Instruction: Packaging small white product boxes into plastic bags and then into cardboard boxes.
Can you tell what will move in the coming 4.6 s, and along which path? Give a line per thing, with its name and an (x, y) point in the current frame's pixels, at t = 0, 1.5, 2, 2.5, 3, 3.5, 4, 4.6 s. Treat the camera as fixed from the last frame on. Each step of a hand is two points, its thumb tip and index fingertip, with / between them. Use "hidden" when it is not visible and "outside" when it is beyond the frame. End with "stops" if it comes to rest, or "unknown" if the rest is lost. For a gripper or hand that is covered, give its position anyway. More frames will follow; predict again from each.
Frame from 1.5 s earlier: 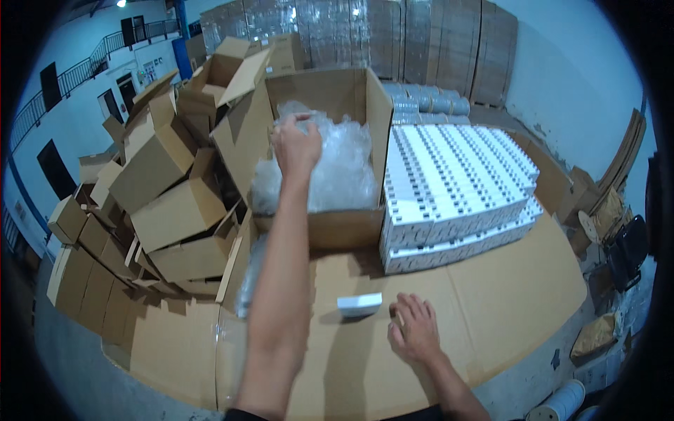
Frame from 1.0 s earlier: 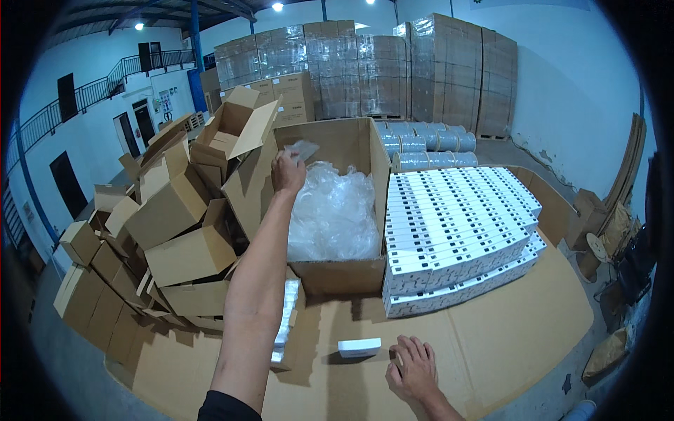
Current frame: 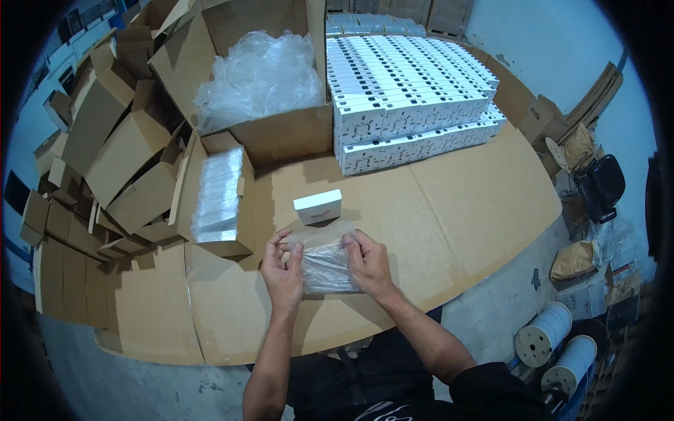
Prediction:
clear plastic bag: (323, 261) (326, 260) (327, 264) (324, 261) (324, 262) (326, 247) (326, 250) (316, 251)
small white product box: (318, 206) (318, 206) (318, 206) (318, 206) (318, 206) (318, 206) (332, 179) (326, 199)
left hand: (305, 248)/(288, 231) (331, 268)/(314, 247) (333, 271)/(320, 253) (330, 267)/(314, 250) (340, 275)/(321, 252) (337, 273)/(318, 251) (336, 276)/(316, 252) (330, 273)/(307, 252)
right hand: (347, 236)/(346, 246) (352, 239)/(346, 248) (336, 239)/(333, 226) (334, 246)/(333, 241) (327, 268)/(303, 251) (359, 193)/(348, 167) (353, 194)/(357, 172) (353, 199)/(360, 190)

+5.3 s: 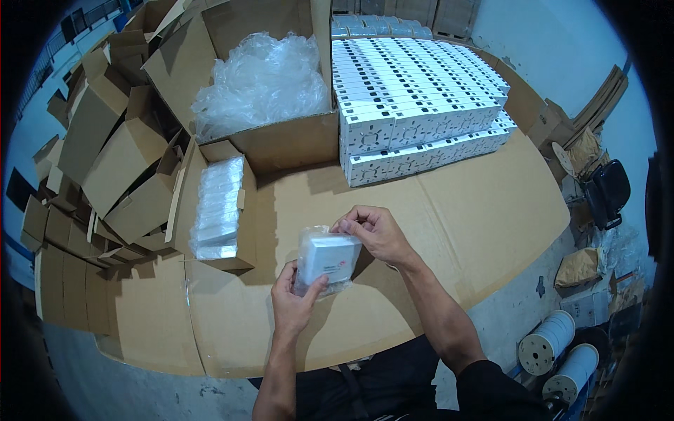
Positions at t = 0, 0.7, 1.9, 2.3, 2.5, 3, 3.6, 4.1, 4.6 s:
clear plastic bag: (327, 260) (322, 237) (319, 214) (314, 216) (324, 218) (322, 223) (260, 179) (213, 226) (207, 237)
small white product box: (329, 260) (325, 244) (319, 220) (317, 221) (325, 220) (322, 223) (264, 182) (216, 226) (210, 238)
left hand: (327, 278)/(311, 266) (298, 222)/(302, 219) (297, 209)/(291, 217) (289, 205)/(280, 208) (319, 221)/(311, 204) (318, 224)/(311, 213) (332, 295)/(301, 265) (330, 298)/(297, 268) (331, 299)/(298, 271)
right hand: (342, 222)/(338, 230) (338, 218)/(333, 200) (343, 202)/(340, 188) (333, 218)/(327, 203) (334, 217)/(328, 201) (342, 219)/(336, 204) (299, 193)/(296, 181) (248, 231)/(234, 213) (232, 242)/(215, 232)

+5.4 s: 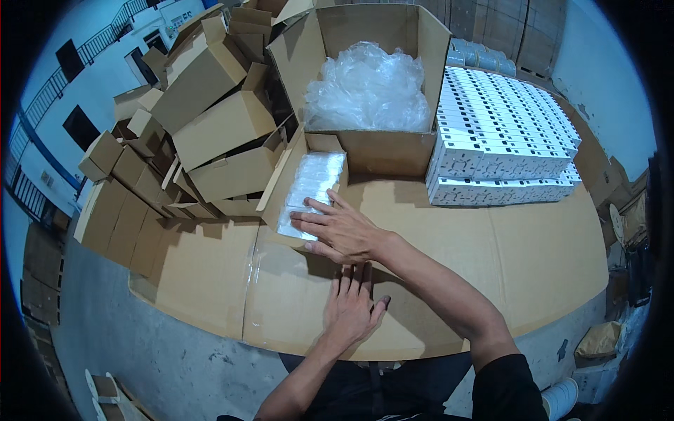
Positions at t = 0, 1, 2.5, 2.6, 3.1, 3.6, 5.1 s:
small cardboard box of bagged products: (307, 192) (307, 195) (378, 259) (378, 267) (388, 264) stops
left hand: (387, 299)/(366, 268) (327, 228)/(260, 209) (348, 280)/(336, 253) (344, 285)/(337, 252) (346, 284)/(337, 250) (342, 282)/(341, 264) (330, 283)/(335, 277)
right hand: (308, 249)/(297, 221) (456, 290)/(458, 255) (423, 288)/(425, 279) (413, 297)/(415, 281) (409, 307)/(416, 283) (393, 310)/(398, 289) (434, 286)/(442, 278)

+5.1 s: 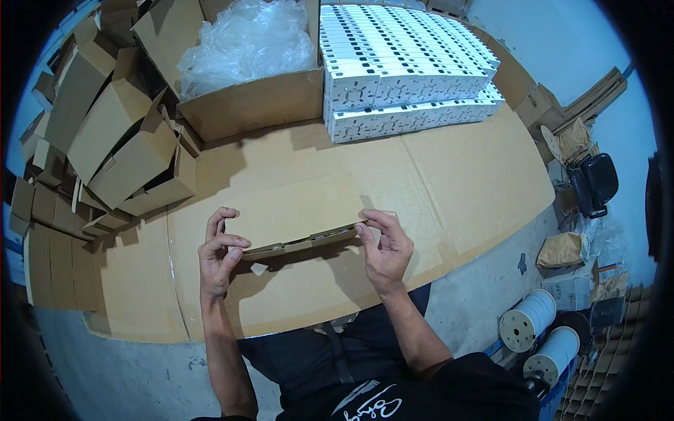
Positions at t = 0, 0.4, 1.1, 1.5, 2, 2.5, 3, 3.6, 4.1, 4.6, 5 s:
small cardboard box of bagged products: (298, 218) (297, 218) (295, 218) (294, 215) (293, 215) (294, 216) (162, 273) (88, 288) (86, 284) (85, 278) (85, 274)
left hand: (243, 254)/(247, 246) (243, 254)/(246, 245) (251, 252)/(250, 244) (298, 256)/(283, 236) (283, 248)/(276, 238) (276, 250)/(252, 209) (186, 314)/(142, 303) (104, 301)/(87, 311) (100, 297)/(84, 306) (99, 289)/(84, 303) (100, 287)/(85, 301)
right hand: (355, 228)/(360, 218) (354, 228)/(360, 220) (323, 252)/(321, 245) (314, 251)/(313, 245) (324, 237)/(323, 230) (360, 220)/(358, 197) (415, 195)/(407, 181) (410, 194)/(404, 181) (406, 195)/(398, 185) (400, 200)/(393, 192) (397, 202)/(390, 195)

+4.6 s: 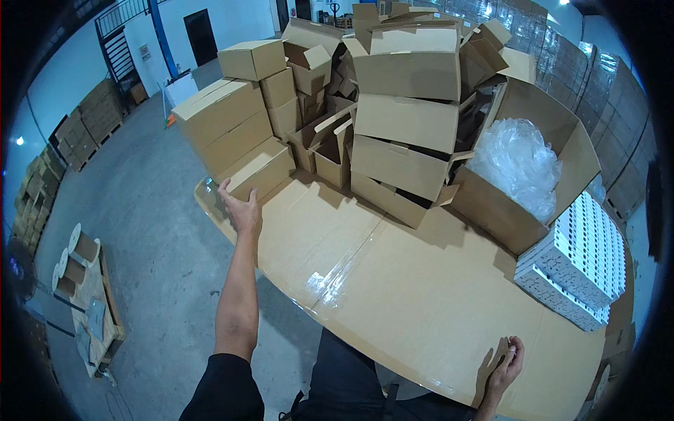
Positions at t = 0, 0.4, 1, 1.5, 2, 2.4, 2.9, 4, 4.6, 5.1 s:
empty small cardboard box: (409, 66) (409, 66) (409, 66) (418, 59) outside (460, 149) (439, 284) (430, 269) (434, 228) (432, 221)
left hand: (253, 190)/(228, 181) (256, 190)/(230, 180) (357, 108)/(335, 82) (447, 58)/(426, 54) outside (366, 164)/(373, 157) (406, 251)/(408, 241) (423, 333)/(416, 295) (430, 283)/(411, 241) (422, 276)/(395, 232)
right hand: (514, 346)/(512, 338) (512, 346)/(510, 339) (507, 352)/(507, 344) (503, 351)/(504, 344) (502, 351)/(502, 344) (505, 327)/(507, 318) (506, 281)/(494, 265) (462, 282)/(473, 276) (462, 237)/(466, 235) (455, 220)/(455, 228)

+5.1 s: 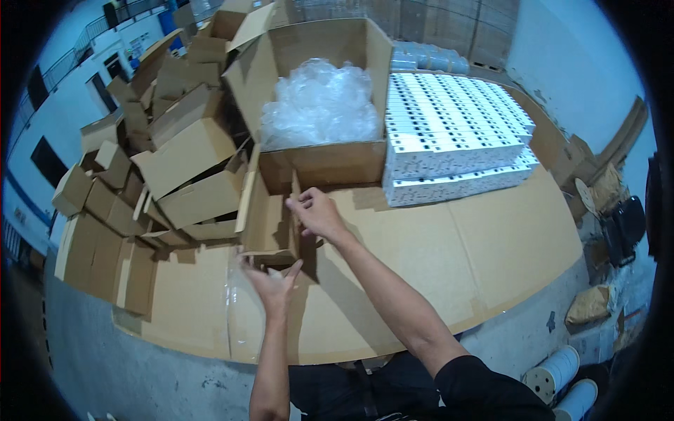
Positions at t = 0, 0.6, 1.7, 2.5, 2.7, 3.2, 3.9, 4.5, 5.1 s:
small white product box: hidden hidden (525, 132) (526, 180) (441, 215) (353, 211) (355, 215) stops
left hand: (296, 267)/(245, 250) (313, 279)/(298, 258) (353, 253)/(339, 236) (359, 250)/(358, 234) (364, 237)/(364, 228) (338, 227)/(335, 219) (338, 230)/(334, 215) (336, 176)/(332, 160) (311, 67)/(304, 66)
right hand: (285, 203)/(296, 206) (425, 221)/(426, 211) (523, 139)/(525, 128) (529, 185)/(533, 174) (444, 220)/(451, 208) (369, 226)/(369, 221) (371, 227)/(381, 217) (397, 256)/(402, 233) (398, 260)/(402, 237)

